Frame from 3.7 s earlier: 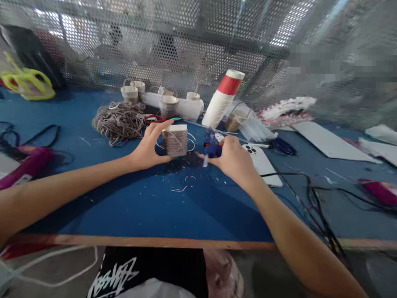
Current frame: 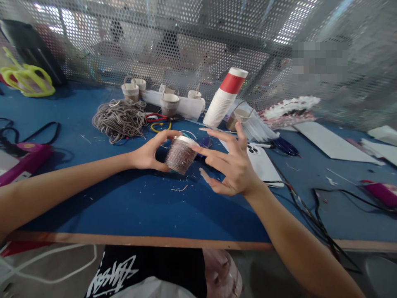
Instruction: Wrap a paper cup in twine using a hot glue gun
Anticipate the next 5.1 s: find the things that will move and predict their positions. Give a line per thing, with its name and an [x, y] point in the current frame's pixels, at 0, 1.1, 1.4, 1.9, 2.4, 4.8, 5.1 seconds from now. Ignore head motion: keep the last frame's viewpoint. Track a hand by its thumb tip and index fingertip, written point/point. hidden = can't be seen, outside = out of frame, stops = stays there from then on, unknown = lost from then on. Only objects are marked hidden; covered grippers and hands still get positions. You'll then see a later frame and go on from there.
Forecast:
twine-wrapped paper cup: [182, 155] [179, 144] [177, 139] [178, 144] hidden [167, 130] [167, 130]
left hand: [169, 170]/[181, 137] [165, 161]/[173, 126] [164, 157]/[169, 122] [168, 163]/[172, 127] unknown
right hand: [201, 172]/[206, 173] [204, 164]/[208, 171] [206, 160]/[209, 168] [197, 166]/[199, 165] [208, 154]/[204, 157] [150, 112]/[147, 112] [151, 109]/[145, 109]

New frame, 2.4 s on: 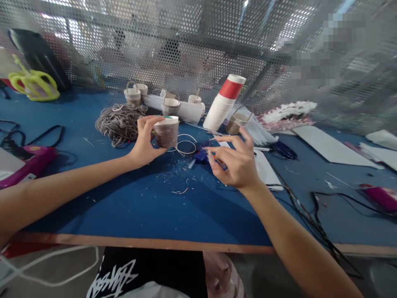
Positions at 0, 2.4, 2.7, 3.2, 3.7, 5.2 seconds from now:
strand of twine: hidden hidden hidden [149, 107] [141, 106] [157, 101]
right hand: [208, 157]/[204, 160] [152, 116]/[148, 116] [153, 113]/[147, 113] [159, 106]/[153, 106] [147, 105]/[148, 110] [168, 84]/[169, 85]

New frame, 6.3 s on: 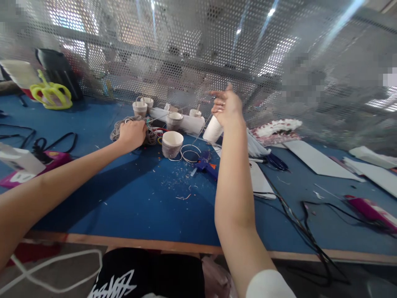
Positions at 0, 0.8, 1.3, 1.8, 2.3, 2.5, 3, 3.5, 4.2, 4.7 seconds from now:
strand of twine: hidden hidden [176, 109] [183, 116] [190, 122] [192, 124] [193, 123] [191, 139] hidden hidden
left hand: [143, 127]/[141, 130] [148, 122]/[149, 125] [145, 128]/[145, 132] [147, 125]/[147, 131] [153, 125]/[154, 135] [154, 125]/[156, 136] [156, 125]/[156, 134] [159, 126]/[158, 135] [163, 119]/[157, 133] [174, 151]/[171, 133]
right hand: [214, 78]/[209, 94] [162, 120]/[156, 124] [177, 82]/[175, 100] unknown

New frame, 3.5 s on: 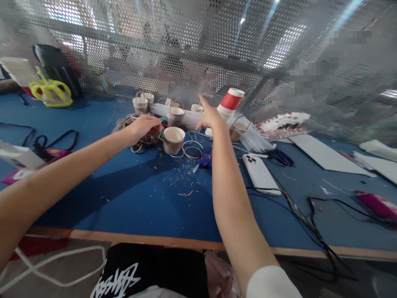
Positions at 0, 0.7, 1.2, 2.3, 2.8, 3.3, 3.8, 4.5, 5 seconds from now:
twine-wrapped paper cup: [174, 140] [174, 140] [174, 140] [167, 134] [180, 152] [184, 150] [185, 153] [184, 161] [185, 161]
blue hot glue gun: [206, 161] [206, 161] [206, 161] [206, 161] [221, 158] [254, 137] [255, 137] [258, 143] [227, 151]
left hand: [160, 122]/[159, 131] [164, 114]/[158, 129] [176, 147]/[172, 129] [160, 127]/[156, 123] [180, 170]/[178, 139] [181, 164]/[176, 138] [186, 169]/[181, 141] [188, 178]/[181, 147] [189, 179]/[183, 145]
right hand: [195, 127]/[199, 97] [163, 130]/[161, 127] [183, 119]/[186, 120] [221, 169]/[220, 161] [214, 171]/[216, 163] [222, 148]/[220, 151] [230, 151]/[220, 161] [221, 155]/[217, 170] [209, 165]/[213, 178]

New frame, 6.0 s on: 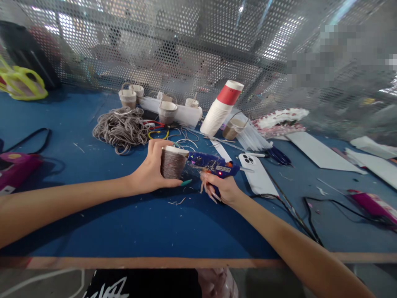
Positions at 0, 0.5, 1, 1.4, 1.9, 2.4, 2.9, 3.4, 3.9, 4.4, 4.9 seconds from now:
twine-wrapped paper cup: [174, 163] [174, 162] [172, 161] [171, 160] [171, 159] [174, 163] [183, 188] [183, 188] [181, 188] [183, 188] [182, 184]
blue hot glue gun: [214, 166] [214, 166] [214, 165] [214, 165] [214, 164] [215, 161] [204, 160] [207, 163] stops
left hand: [181, 183]/[172, 146] [180, 180]/[169, 147] [180, 178]/[167, 148] [179, 177]/[166, 147] [179, 175]/[165, 145] [178, 179]/[172, 150] [174, 214]/[186, 178] [174, 214]/[185, 180] [173, 214]/[184, 181] [175, 213]/[186, 179] [176, 207]/[186, 173]
right hand: [199, 172]/[211, 190] [200, 171]/[212, 190] [199, 172]/[212, 190] [200, 171]/[212, 190] [201, 170]/[211, 187] [205, 164]/[214, 169] [204, 169]/[211, 152] [216, 166]/[219, 155] [187, 141]/[189, 130] [175, 143]/[175, 138] [176, 131]/[176, 132]

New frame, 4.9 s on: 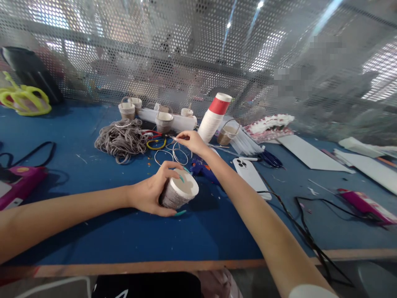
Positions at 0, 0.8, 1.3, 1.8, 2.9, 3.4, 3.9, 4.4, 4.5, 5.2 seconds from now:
twine-wrapped paper cup: [180, 190] [169, 165] [168, 164] [169, 165] [162, 153] stops
strand of twine: [175, 149] [195, 129] [203, 133] [189, 140] [177, 139] [172, 147] [172, 150] stops
left hand: [175, 212]/[182, 179] [176, 182]/[164, 154] [177, 178]/[162, 153] [178, 179]/[163, 154] [173, 165]/[157, 142] [167, 154]/[156, 143] [152, 139]/[157, 143] [150, 138]/[158, 142] stops
right hand: [173, 139]/[173, 141] [199, 104]/[199, 110] [194, 112]/[195, 111] [177, 130]/[184, 130] [170, 125]/[176, 123] [166, 125]/[169, 117] [164, 127]/[164, 116] [162, 137]/[162, 121] [163, 137]/[163, 120] [164, 127]/[164, 120]

